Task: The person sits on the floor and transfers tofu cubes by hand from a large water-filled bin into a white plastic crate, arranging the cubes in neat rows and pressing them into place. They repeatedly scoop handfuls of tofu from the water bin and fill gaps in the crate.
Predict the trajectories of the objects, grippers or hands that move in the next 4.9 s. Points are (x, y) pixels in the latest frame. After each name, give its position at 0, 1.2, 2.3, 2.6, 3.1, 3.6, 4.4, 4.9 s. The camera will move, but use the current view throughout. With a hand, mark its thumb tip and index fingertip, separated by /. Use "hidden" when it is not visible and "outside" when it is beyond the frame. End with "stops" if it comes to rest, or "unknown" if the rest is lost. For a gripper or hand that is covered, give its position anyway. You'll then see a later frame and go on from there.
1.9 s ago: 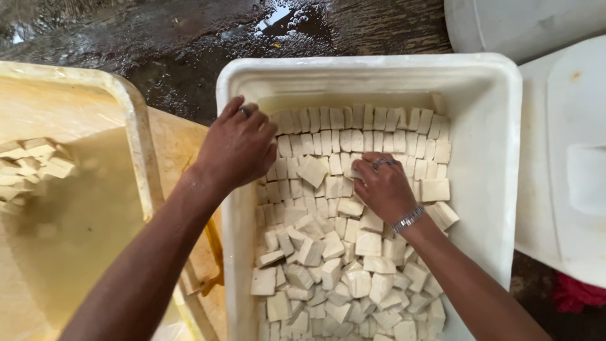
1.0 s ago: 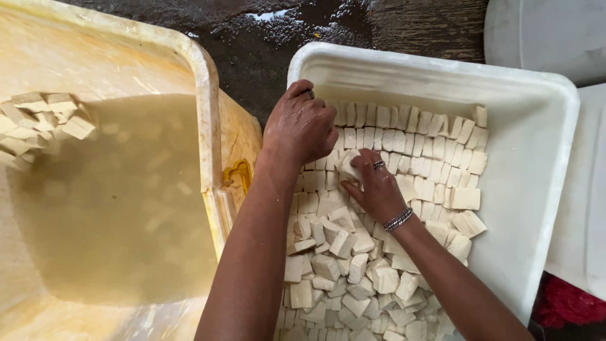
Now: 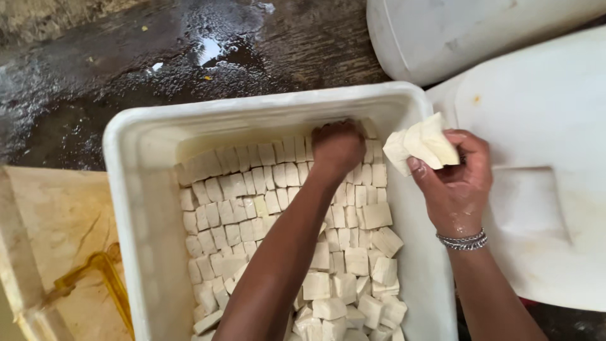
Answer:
handful of white tofu cubes: (420, 145) (346, 122) (353, 128) stops
handful of white tofu cubes: hidden hidden hidden hidden hidden (337, 251) (327, 177) (336, 173)
left hand: (359, 138)/(352, 135) (367, 172)/(354, 167) (357, 154)/(352, 146) (342, 151)/(330, 132) (306, 146)/(297, 136) (208, 239)/(196, 225) (217, 226)/(209, 224) (216, 227)/(208, 227)
right hand: (415, 158)/(448, 133) (356, 141)/(342, 131) (375, 127)/(358, 117) (386, 140)/(370, 128) (379, 228)/(372, 213) (329, 270)/(338, 246) (326, 186)/(336, 169) (325, 170)/(346, 158)

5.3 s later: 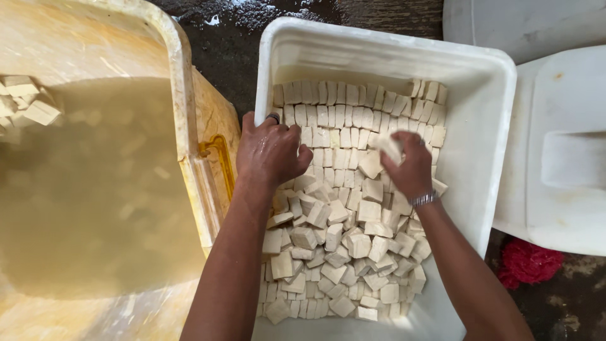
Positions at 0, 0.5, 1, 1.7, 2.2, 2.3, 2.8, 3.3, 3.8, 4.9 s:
handful of white tofu cubes: (389, 149) (373, 160) (377, 169) (371, 159) (372, 156) (368, 158) (361, 152) (381, 179) (378, 176) (388, 84)
left hand: (300, 146)/(289, 147) (299, 146)/(289, 146) (299, 146)/(288, 146) (297, 147)/(286, 145) (297, 146)/(285, 146) (297, 146)/(286, 145) (296, 147)/(285, 147) (301, 144)/(291, 145) (303, 142)/(295, 143) (372, 126)/(365, 118)
right hand: (381, 152)/(394, 135) (365, 169)/(377, 149) (382, 181)/(375, 166) (365, 175)/(367, 145) (365, 166)/(375, 146) (364, 168)/(376, 153) (355, 163)/(366, 143) (368, 189)/(391, 165) (364, 190)/(389, 161) (394, 101)/(376, 88)

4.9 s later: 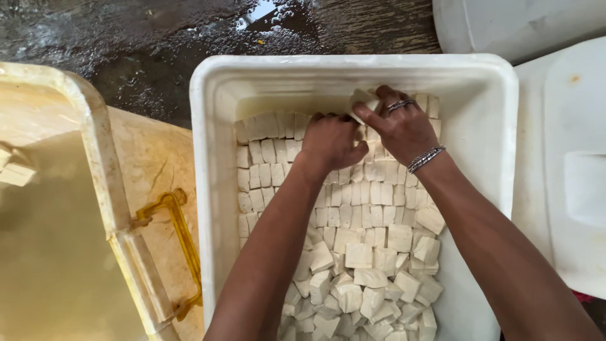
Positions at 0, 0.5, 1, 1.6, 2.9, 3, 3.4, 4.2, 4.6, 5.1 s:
handful of white tofu cubes: hidden hidden hidden hidden (363, 229) (368, 220) (372, 260) (352, 259) (350, 256) (343, 262)
left hand: (361, 146)/(353, 136) (360, 147)/(349, 147) (353, 116)/(346, 104) (354, 114)/(340, 107) (279, 247)/(263, 239) (280, 247)/(263, 239) (280, 243)/(266, 235) (282, 245)/(269, 235) (279, 246)/(267, 237) (274, 247)/(261, 240)
right hand: (382, 116)/(357, 105) (363, 127)/(347, 103) (390, 104)/(375, 98) (398, 131)/(391, 125) (362, 243)/(358, 222) (367, 235)/(367, 213) (369, 276)/(379, 252) (355, 284)/(345, 261) (357, 279)/(340, 249) (362, 283)/(331, 268)

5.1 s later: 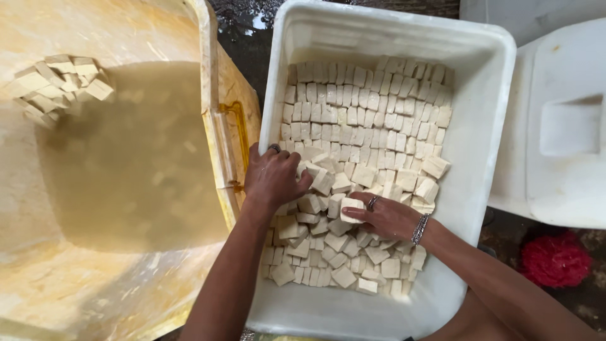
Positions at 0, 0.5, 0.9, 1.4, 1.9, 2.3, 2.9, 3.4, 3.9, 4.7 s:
handful of white tofu cubes: (352, 209) (346, 213) (393, 88) (354, 62) (345, 69) (345, 69) (361, 71) (356, 71) (358, 69) (364, 62)
left hand: (304, 171)/(293, 167) (343, 104)/(342, 90) (353, 96)/(346, 79) (357, 110)/(346, 100) (361, 113)/(345, 106) (356, 112)/(347, 98) (335, 65)/(326, 69) (345, 66)/(334, 72) (347, 68)/(332, 76) (343, 71)/(330, 76)
right hand: (366, 228)/(342, 209) (361, 230)/(341, 208) (383, 111)/(398, 79) (361, 79)/(343, 60) (353, 82)/(342, 72) (363, 80)/(344, 70) (402, 90)/(401, 89) (361, 66)/(370, 77) (368, 70)/(374, 71) (428, 84)/(424, 81)

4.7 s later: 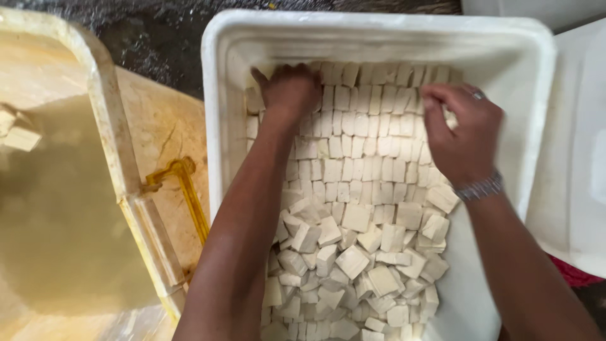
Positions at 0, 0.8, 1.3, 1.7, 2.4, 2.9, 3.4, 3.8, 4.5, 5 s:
handful of white tofu cubes: hidden hidden hidden hidden (319, 205) (360, 214) (359, 220) (348, 275) (380, 303) (395, 232)
left hand: (319, 75)/(304, 81) (364, 124)/(358, 87) (369, 137)/(356, 100) (279, 237)/(270, 212) (280, 230)/(274, 221) (299, 282)/(296, 259) (314, 277)/(314, 259) (312, 269)/(328, 255) (356, 295)/(367, 272) (312, 278)/(309, 270)
right hand: (429, 97)/(423, 93) (469, 170)/(465, 168) (459, 164)/(462, 162) (361, 187)/(341, 172) (330, 206)/(323, 195) (355, 222)/(366, 205) (354, 230)/(360, 208) (349, 294)/(359, 271) (373, 324)/(388, 299) (384, 247)/(403, 223)

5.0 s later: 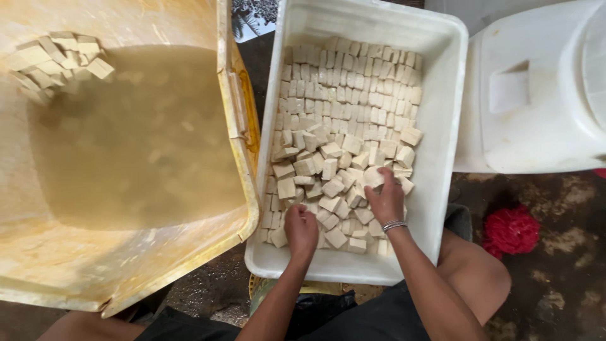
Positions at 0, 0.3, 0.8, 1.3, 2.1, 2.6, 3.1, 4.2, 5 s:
handful of white tofu cubes: (375, 177) (371, 177) (375, 170) (354, 176) (377, 102) (329, 36) (306, 48) (315, 43) (315, 43)
left hand: (309, 212)/(306, 209) (286, 190)/(283, 195) (309, 187)/(298, 180) (320, 178)/(334, 168) (346, 98)/(344, 96) (332, 78)/(320, 69) (332, 90)/(316, 77) (331, 73)/(308, 50) (297, 239)/(294, 221)
right hand: (366, 189)/(381, 170) (359, 195)/(372, 170) (364, 186)/(384, 159) (349, 192)/(369, 166) (368, 116)/(389, 89) (330, 60)/(328, 31) (314, 61)/(300, 53) (442, 149)/(441, 136) (403, 155)/(401, 147)

